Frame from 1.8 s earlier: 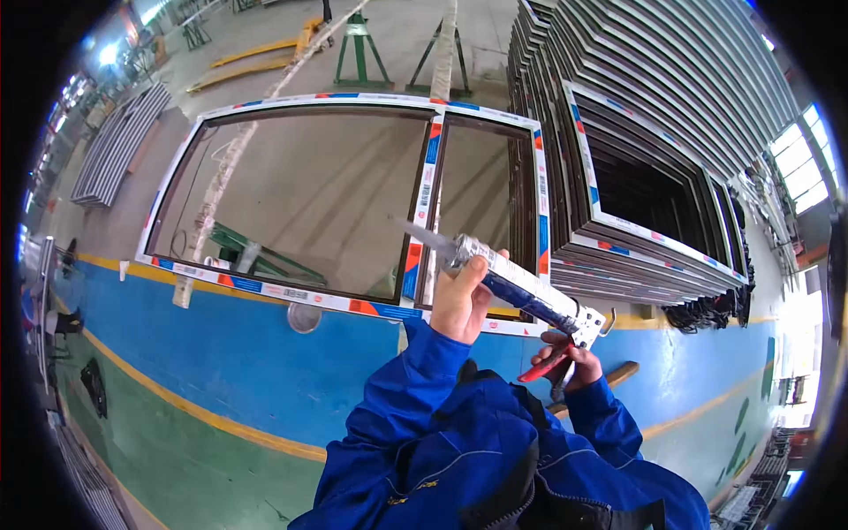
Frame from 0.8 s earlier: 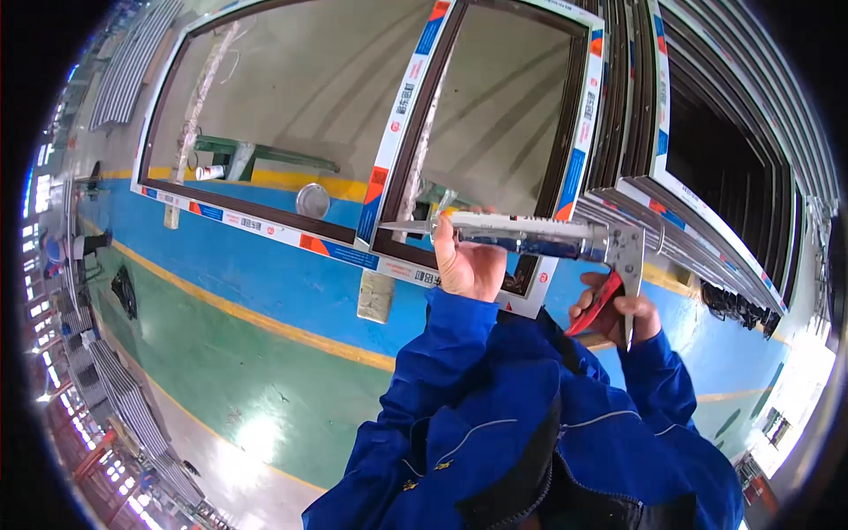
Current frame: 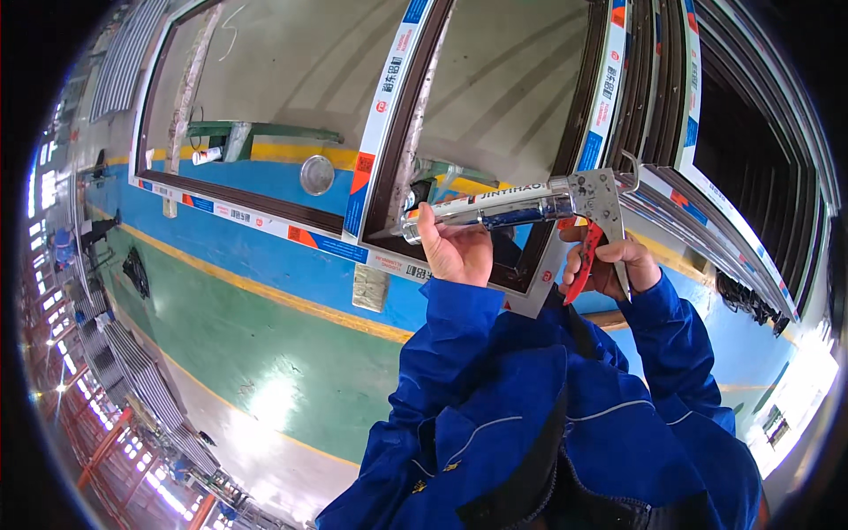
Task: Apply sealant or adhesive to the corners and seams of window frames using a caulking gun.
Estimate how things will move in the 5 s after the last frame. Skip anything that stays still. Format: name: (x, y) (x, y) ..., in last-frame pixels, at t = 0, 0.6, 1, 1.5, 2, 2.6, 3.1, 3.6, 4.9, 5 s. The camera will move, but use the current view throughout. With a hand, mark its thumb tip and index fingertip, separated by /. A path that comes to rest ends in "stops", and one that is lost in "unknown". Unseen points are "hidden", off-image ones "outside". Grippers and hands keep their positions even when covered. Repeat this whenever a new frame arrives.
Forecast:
right hand: (608, 252)/(569, 234) (602, 242)/(565, 237) (596, 238)/(565, 236) (595, 235)/(565, 234) (595, 235)/(568, 235) (595, 234)/(572, 235) (596, 237)/(574, 237) (600, 240)/(576, 238) (592, 239)/(577, 241) (593, 239)/(577, 240)

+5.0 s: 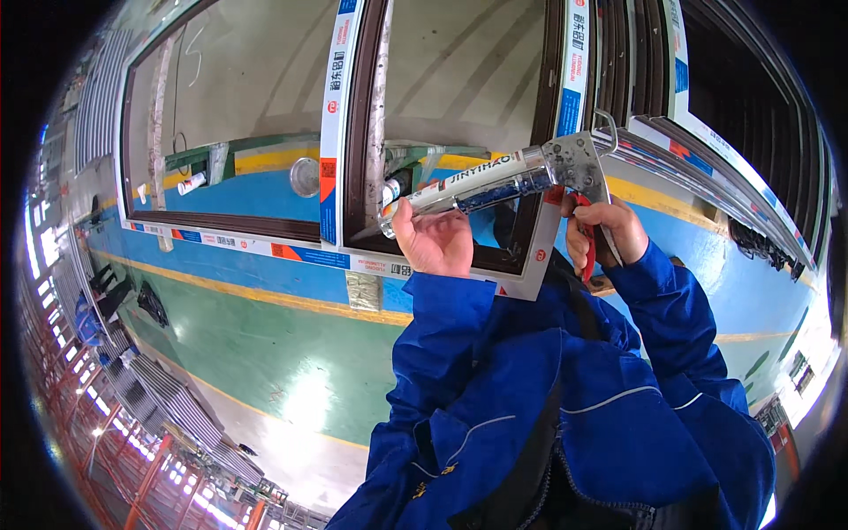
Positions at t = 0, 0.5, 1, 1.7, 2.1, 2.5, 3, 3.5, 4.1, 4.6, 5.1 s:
metal caulking gun with red trigger: (533, 175) (531, 174) (532, 178) (596, 222) (589, 242) (454, 384) (318, 429) (269, 397) (234, 422) (217, 402) (189, 421)
white sealant cartridge: (464, 182) (464, 181) (464, 181) (508, 212) (491, 223) (359, 362) (266, 418) (233, 393) (187, 400) (173, 385) (163, 408)
gray tapered plastic nozzle: (367, 232) (368, 231) (371, 221) (397, 221) (332, 256) (247, 389) (222, 447) (201, 416) (141, 417) (132, 403) (140, 447)
left hand: (399, 200)/(419, 186) (397, 201)/(416, 185) (393, 193)/(416, 182) (440, 220)/(465, 196) (423, 262)/(432, 203) (266, 409)/(258, 356) (224, 426)/(215, 400) (213, 397)/(218, 373) (170, 415)/(159, 382) (153, 401)/(149, 368) (155, 435)/(143, 401)
right hand: (584, 210)/(568, 213) (582, 215)/(565, 213) (579, 222)/(562, 217) (628, 275)/(595, 257) (626, 303)/(586, 255) (530, 396)/(490, 351) (377, 447)/(342, 416) (308, 426)/(287, 374) (288, 405)/(279, 377) (300, 395)/(279, 360) (319, 375)/(320, 314)

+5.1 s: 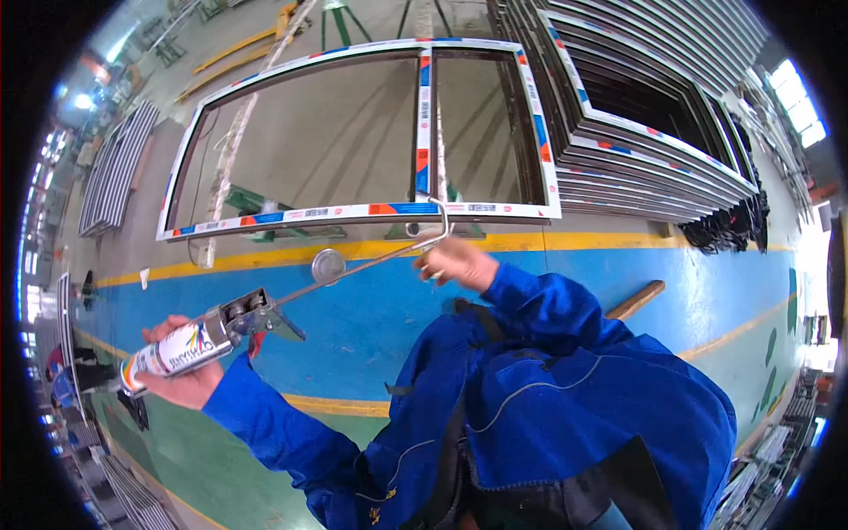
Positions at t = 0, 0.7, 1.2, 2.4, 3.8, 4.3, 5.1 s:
metal caulking gun with red trigger: (232, 322) (340, 292) (356, 299) (395, 283) (383, 247) stops
white sealant cartridge: (172, 354) (265, 321) (280, 326) (310, 477) (282, 328) (311, 325) (333, 305)
gray tapered plastic nozzle: (106, 386) (192, 356) (188, 359) hidden (216, 343) (235, 337) (255, 318)
left hand: (140, 380)/(147, 335) (205, 367)/(213, 324) (185, 356)/(209, 319) (263, 480)/(270, 466) (233, 346)/(238, 326) (253, 337)/(256, 314) (274, 318)/(271, 294)
right hand: (422, 271)/(414, 242) (376, 320)/(374, 319) (404, 305)/(399, 300) (396, 300)/(403, 309) (322, 341)/(299, 319) (346, 343)/(326, 313) (367, 328)/(342, 294)

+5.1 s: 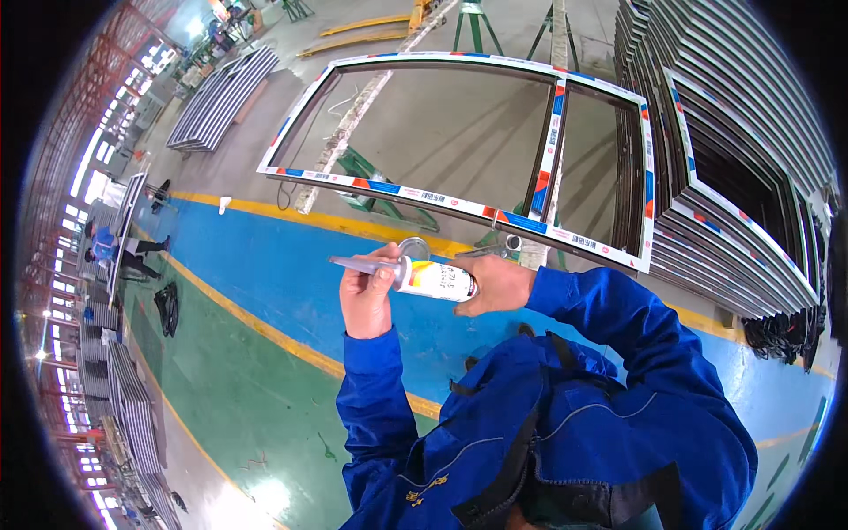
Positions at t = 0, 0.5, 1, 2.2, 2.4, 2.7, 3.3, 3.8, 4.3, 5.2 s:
white sealant cartridge: (439, 281) (439, 280) (433, 279) (482, 236) (508, 242) (679, 251) (614, 359) (571, 354) (666, 344) (687, 334)
gray tapered plastic nozzle: (362, 265) (361, 261) (357, 263) (358, 286) (368, 303) (365, 305) (400, 278) (431, 255) (432, 256) (392, 354)
left hand: (383, 271)/(384, 250) (377, 271)/(377, 251) (370, 263)/(369, 261) (358, 282)/(363, 282) (356, 297)/(364, 298) (344, 295)/(356, 302) (380, 264)/(388, 278) (406, 240)/(420, 249) (405, 244)/(414, 257) (364, 352)/(383, 354)
right hand: (461, 312)/(446, 275) (460, 312)/(445, 274) (460, 308)/(445, 271) (480, 280)/(468, 236) (514, 277)/(504, 225) (690, 250)/(678, 236) (639, 339)/(631, 344) (609, 342)/(602, 346) (646, 338)/(639, 344) (532, 248)/(518, 260)

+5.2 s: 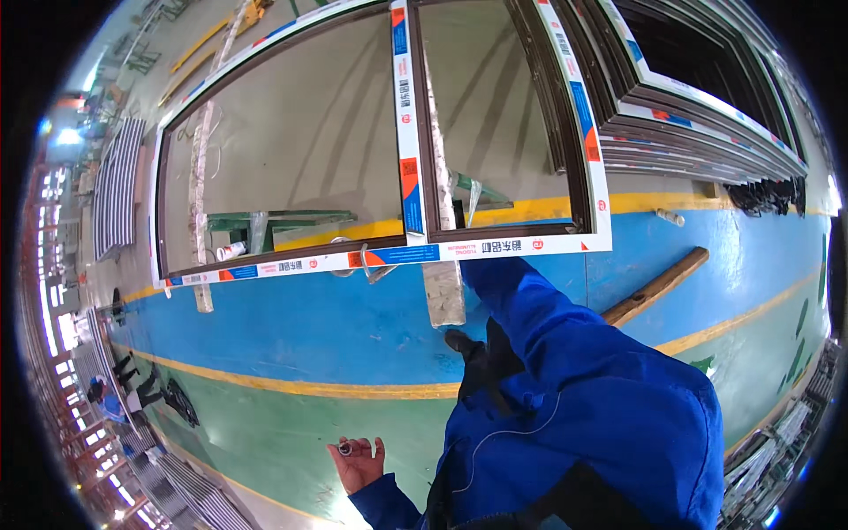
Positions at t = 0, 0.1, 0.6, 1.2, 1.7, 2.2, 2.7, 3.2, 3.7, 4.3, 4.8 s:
gray tapered plastic nozzle: (344, 449) (347, 449) (339, 399) (379, 250) (402, 202) (382, 170) (389, 147) (409, 152) hidden hidden hidden
white sealant cartridge: hidden hidden (483, 267) (577, 302) (585, 301) (594, 288) (611, 285) (633, 247) (382, 315) (329, 420) (336, 432)
left hand: (324, 448)/(340, 442) (327, 448)/(343, 442) (345, 390)/(350, 381) (391, 247)/(379, 229) (411, 208)/(403, 192) (386, 173)/(377, 160) (394, 150)/(385, 139) (444, 203)/(437, 178) (396, 308)/(393, 285) (336, 410)/(325, 399) (339, 422)/(329, 411)
right hand: (450, 226)/(440, 247) (451, 226)/(442, 246) (482, 257)/(478, 265) (584, 310)/(572, 313) (591, 310)/(577, 313) (600, 297)/(587, 298) (618, 294)/(603, 295) (618, 296)/(611, 268) (510, 330)/(506, 305) (543, 406)/(511, 384) (568, 509)/(522, 494)

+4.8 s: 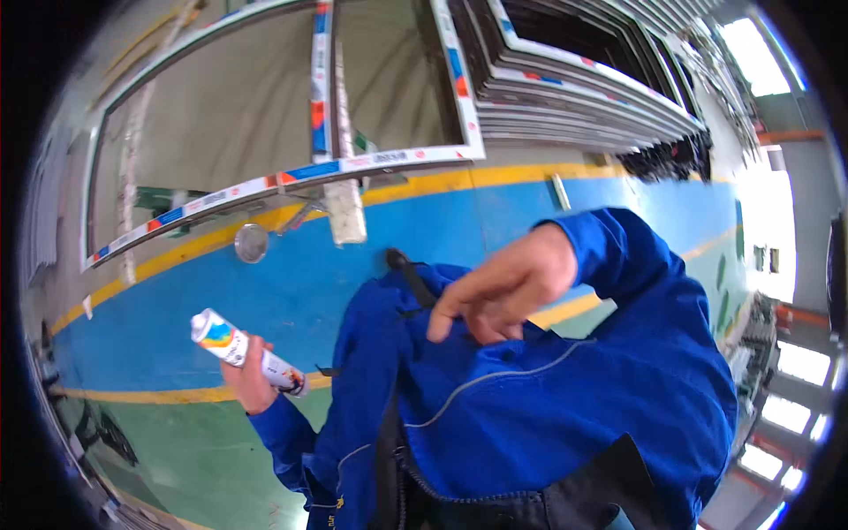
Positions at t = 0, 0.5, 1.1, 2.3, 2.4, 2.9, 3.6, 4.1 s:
white sealant cartridge: (249, 354) (252, 339) (254, 345) (261, 350) (259, 350) (261, 356) (265, 351) (264, 342)
yellow utility knife: hidden hidden hidden hidden hidden (482, 256) (404, 228) (365, 211)
left hand: (250, 338)/(241, 333) (264, 329)/(255, 328) (260, 329)/(252, 330) (265, 332)/(259, 332) (264, 331)/(256, 331) (266, 334)/(258, 333) (269, 331)/(261, 328) (271, 327)/(262, 323)
right hand: (493, 325)/(438, 327) (506, 292)/(463, 296) (557, 318)/(515, 315) (485, 325)/(455, 316) (473, 329)/(443, 316) (502, 183)/(448, 170) (393, 213)/(382, 213) (391, 243)/(360, 201)

